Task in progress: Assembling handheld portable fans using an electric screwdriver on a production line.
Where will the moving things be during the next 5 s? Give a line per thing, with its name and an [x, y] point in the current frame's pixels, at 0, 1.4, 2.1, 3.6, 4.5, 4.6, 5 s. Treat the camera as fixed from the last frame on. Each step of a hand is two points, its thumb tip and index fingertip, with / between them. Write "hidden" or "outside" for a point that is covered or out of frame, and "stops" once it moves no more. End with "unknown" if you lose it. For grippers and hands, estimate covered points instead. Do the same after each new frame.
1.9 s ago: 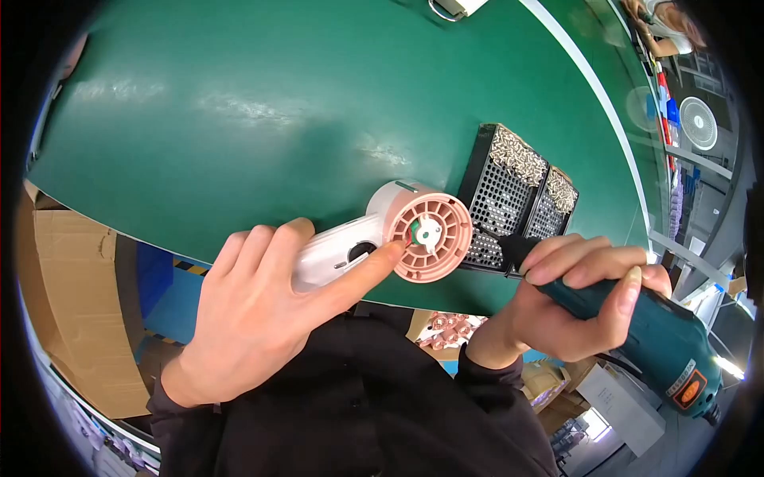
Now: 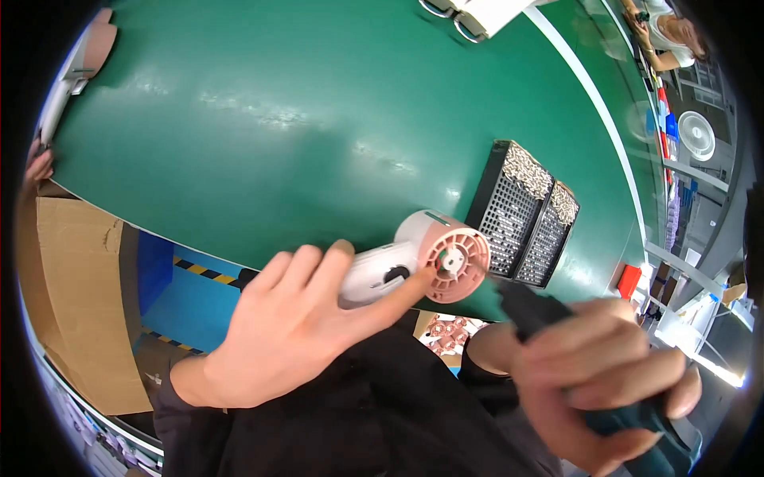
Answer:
teal electric screwdriver: [603, 388] [628, 362] [653, 324] [644, 313] [643, 296] [648, 294] [634, 349]
white and pink handheld fan: [406, 262] [407, 241] [410, 242] hidden hidden hidden hidden
white and pink handheld fan: hidden hidden hidden hidden [72, 106] [81, 109] [318, 120]
left hand: [347, 301]/[417, 269] [341, 281]/[417, 245] [360, 286]/[365, 225] unknown
right hand: [633, 455]/[678, 388] [664, 418]/[691, 359] [651, 298]/[662, 267] [647, 279]/[653, 266] [633, 252]/[646, 233] [638, 262]/[648, 239] [657, 361]/[672, 319]

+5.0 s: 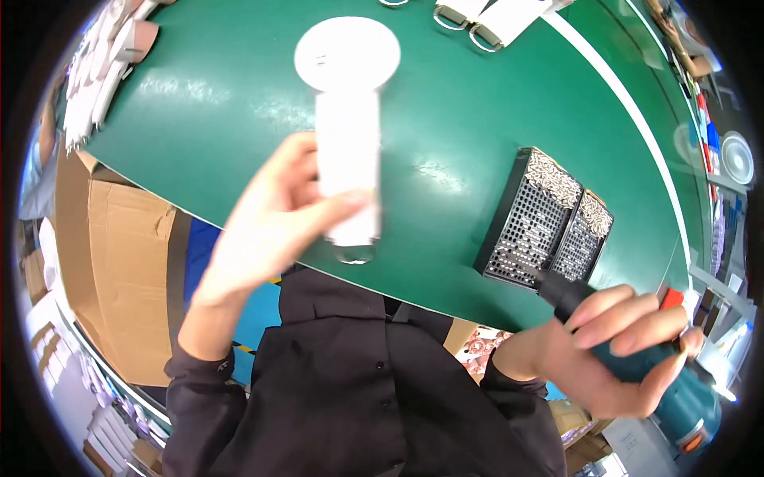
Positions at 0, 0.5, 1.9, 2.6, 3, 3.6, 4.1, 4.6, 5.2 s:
teal electric screwdriver: [645, 364] [582, 378] [650, 319] [605, 395] [563, 387] [613, 396] [645, 325] [645, 330] [642, 362]
white and pink handheld fan: [349, 131] [438, 139] [393, 228] [437, 247] [440, 247] [432, 248] [420, 244] [422, 244] [428, 261]
left hand: [351, 192]/[346, 145] [445, 209]/[427, 163] [354, 259]/[363, 208] [373, 275]/[441, 254] [384, 281]/[445, 252] [374, 274]/[439, 245] [374, 266]/[427, 236] [367, 266]/[428, 236] [364, 283]/[431, 262]
right hand: [671, 380]/[689, 330] [613, 425]/[653, 354] [663, 284]/[672, 265] [643, 468]/[691, 381] [581, 409]/[617, 354] [642, 447]/[671, 394] [656, 300]/[659, 272] [653, 291]/[665, 274] [677, 365]/[696, 320]

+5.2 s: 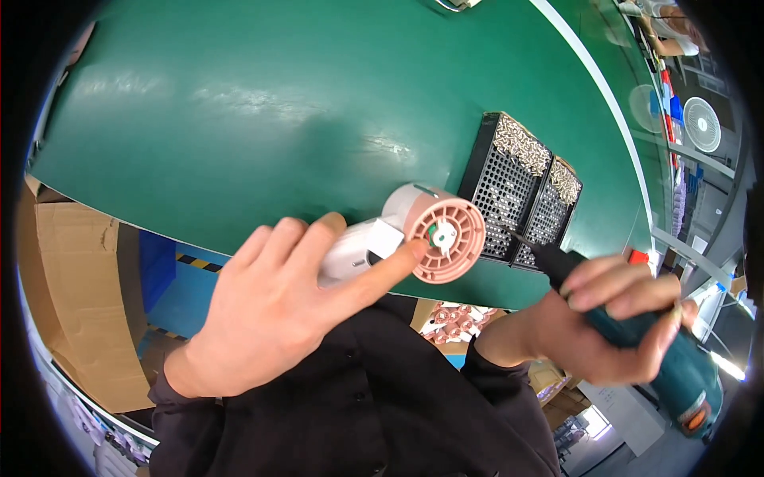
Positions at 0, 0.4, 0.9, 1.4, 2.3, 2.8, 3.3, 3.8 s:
teal electric screwdriver: [639, 340] [601, 391] [603, 367] [604, 342] [598, 385] [652, 295] [650, 292] [634, 368]
white and pink handheld fan: [394, 242] [396, 246] [396, 245] [400, 246] [402, 245] [371, 211] [372, 208] [396, 222]
left hand: [327, 275]/[403, 246] [335, 288]/[406, 254] [345, 296]/[408, 258] [353, 290]/[419, 263] [348, 292]/[415, 257] [337, 257]/[390, 201] [334, 255]/[393, 206] [342, 263]/[405, 224]
right hand: [673, 341]/[691, 299] [640, 468]/[691, 391] [675, 434]/[714, 340] unknown

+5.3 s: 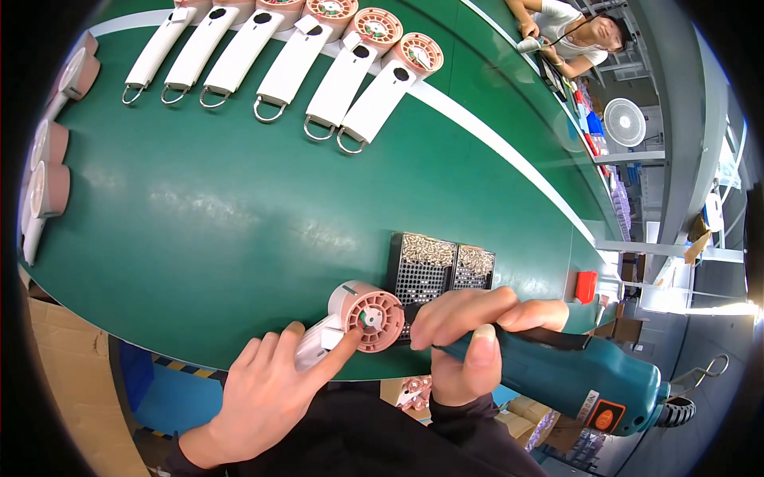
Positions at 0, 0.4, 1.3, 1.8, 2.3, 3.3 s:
teal electric screwdriver: [561, 372] [562, 372] [541, 380] [573, 356] [575, 321] [541, 287]
white and pink handheld fan: [338, 330] [339, 330] [331, 326] [316, 332] [126, 65] [132, 36]
left hand: [305, 367]/[348, 333] [307, 366]/[347, 331] [299, 364]/[339, 325] [305, 369]/[333, 326] [123, 118]/[89, 71] unknown
right hand: [484, 338]/[513, 312] [485, 339]/[514, 313] [450, 359]/[491, 325] [578, 312]/[589, 315] [576, 286]/[582, 283] [583, 275]/[574, 275]

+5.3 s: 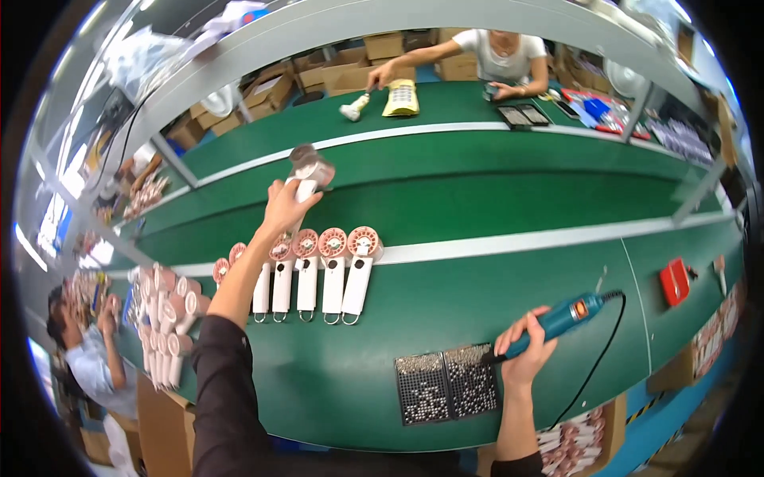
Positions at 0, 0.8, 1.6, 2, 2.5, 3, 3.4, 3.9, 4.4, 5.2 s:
teal electric screwdriver: [549, 324] [559, 323] [553, 314] [553, 325] [559, 326] [554, 325] [544, 321] [566, 322] [571, 324] [576, 325]
pair of white and pink fans: [307, 179] [345, 178] stops
pair of white and pink fans: hidden [176, 348] [176, 354] [175, 261] [289, 178] [346, 178] stops
pair of white and pink fans: hidden [185, 309] [185, 309] [185, 309] [185, 309] [185, 309] [183, 312] [181, 316] [173, 315] [207, 328]
left hand: [319, 199]/[303, 186] [275, 210]/[262, 196] [198, 363]/[186, 356] [208, 271]/[194, 257] [322, 182]/[299, 175] [306, 195]/[291, 186] [209, 250]/[198, 241] [189, 320]/[168, 308] [182, 319]/[170, 305] [223, 342]/[209, 320]
right hand: [533, 316]/[536, 310] [553, 301]/[546, 309] [556, 292]/[549, 295] [554, 308]/[548, 304] [556, 317]/[550, 312] [550, 314]/[546, 306] [544, 305]/[539, 306] [573, 298]/[566, 310] [586, 297]/[578, 312] [583, 306]/[576, 302]

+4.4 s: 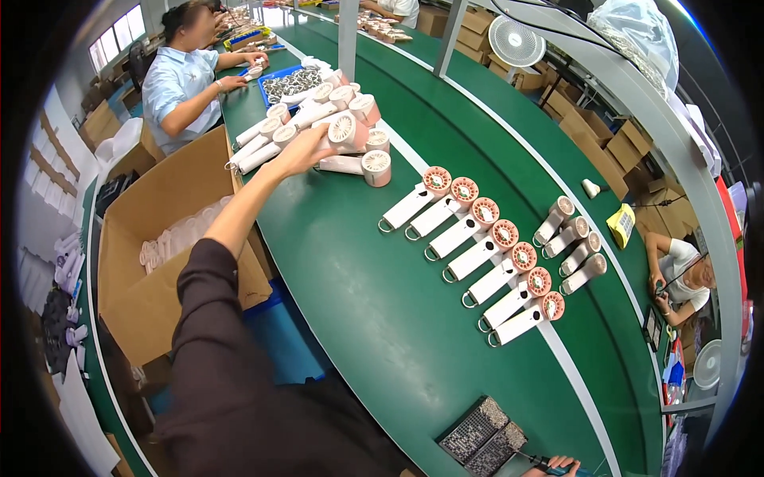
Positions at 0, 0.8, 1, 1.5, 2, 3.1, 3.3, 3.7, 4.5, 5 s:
pair of white and pink fans: [334, 143] [356, 192] [360, 193] [534, 163] [545, 210] [574, 248] stops
pair of white and pink fans: [334, 109] [334, 109] [334, 109] [334, 109] [334, 109] [343, 110] [348, 111] [391, 92] [543, 191] [556, 217]
left hand: [335, 154]/[335, 131] [348, 215]/[356, 184] [347, 212]/[353, 183] [516, 177]/[511, 148] [553, 228]/[547, 213] [341, 133]/[339, 112] [344, 136]/[340, 116] [378, 117]/[375, 98] [532, 216]/[534, 187] [487, 173]/[487, 149]
right hand: [580, 463]/[569, 466] [573, 466]/[573, 460] [569, 459]/[570, 453] [562, 462]/[563, 456] [562, 463]/[564, 455] [574, 465]/[567, 463] [576, 461]/[569, 459] [568, 459]/[567, 455] [559, 460]/[562, 454] [566, 459]/[560, 461]

